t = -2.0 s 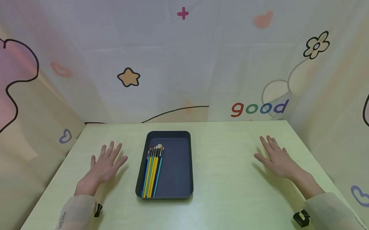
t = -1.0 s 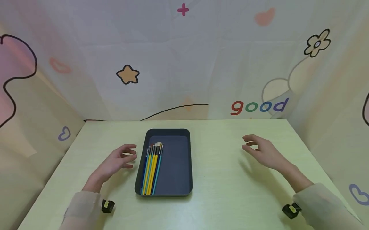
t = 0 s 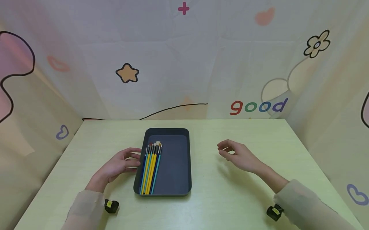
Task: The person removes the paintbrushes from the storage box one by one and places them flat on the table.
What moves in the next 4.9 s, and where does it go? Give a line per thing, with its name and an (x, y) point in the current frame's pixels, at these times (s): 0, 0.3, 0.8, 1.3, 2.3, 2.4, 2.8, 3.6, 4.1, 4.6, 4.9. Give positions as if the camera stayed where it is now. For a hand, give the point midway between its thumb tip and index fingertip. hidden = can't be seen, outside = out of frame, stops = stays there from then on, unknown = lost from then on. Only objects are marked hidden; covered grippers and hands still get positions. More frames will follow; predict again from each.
dark gray plastic tray: (165, 162) (165, 162) (171, 161) (178, 162) (184, 162) stops
thick yellow paintbrush with wide white bristles: (153, 167) (153, 167) (153, 167) (153, 167) (153, 167) (153, 167) (153, 167) (153, 167) (167, 166) stops
left hand: (146, 152) (146, 152) (152, 153) (158, 154) (164, 155) stops
right hand: (218, 148) (213, 148) (208, 148) (202, 147) (190, 150) (189, 151) (185, 152) (179, 153) (174, 154) (169, 155) (168, 156)

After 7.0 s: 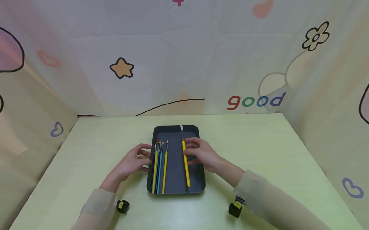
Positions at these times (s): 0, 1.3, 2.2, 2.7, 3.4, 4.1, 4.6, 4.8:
dark gray plastic tray: (176, 160) (168, 160) stops
thick yellow paintbrush with wide white bristles: (185, 157) (203, 158) (202, 160) stops
left hand: (156, 151) (149, 151) stops
right hand: (186, 144) (202, 144) (202, 150) (200, 152) (201, 149) (192, 141) (183, 146) (180, 148)

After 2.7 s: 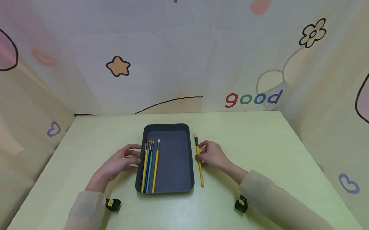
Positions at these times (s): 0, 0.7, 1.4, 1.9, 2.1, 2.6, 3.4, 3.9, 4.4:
right hand: (198, 150) (199, 147) (189, 139) (180, 145) (178, 147) (170, 150) (162, 152) (159, 152) (158, 152)

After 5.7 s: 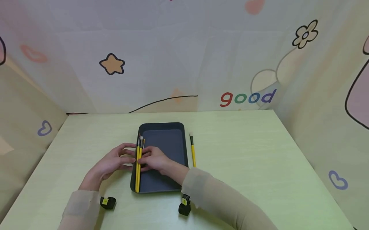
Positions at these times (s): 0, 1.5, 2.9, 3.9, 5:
slim yellow paintbrush with flat white bristles: (140, 164) (155, 161) (190, 158) (203, 158) (201, 158)
right hand: (144, 154) (158, 150) (189, 147) (202, 147) (203, 147)

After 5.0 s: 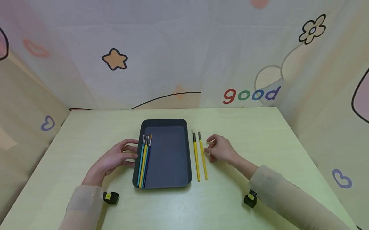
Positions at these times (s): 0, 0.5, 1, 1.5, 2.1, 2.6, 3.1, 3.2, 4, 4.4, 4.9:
right hand: (205, 144) (200, 146) (204, 146) (205, 144) (188, 138) (171, 147) (156, 150) (155, 150) (149, 153) (148, 152) (154, 148)

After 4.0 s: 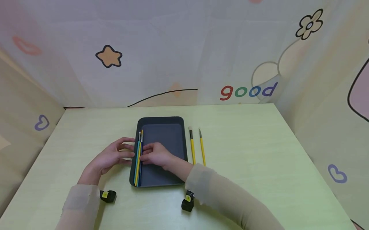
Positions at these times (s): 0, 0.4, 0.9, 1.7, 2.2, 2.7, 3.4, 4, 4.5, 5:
dark blue paintbrush with orange tip: (141, 157) (140, 156) (147, 156) (175, 151) (192, 149) (207, 147) (213, 150) stops
right hand: (146, 151) (144, 150) (151, 146) (176, 141) (193, 140) (205, 139) (211, 142) (212, 143) (211, 140) (195, 136)

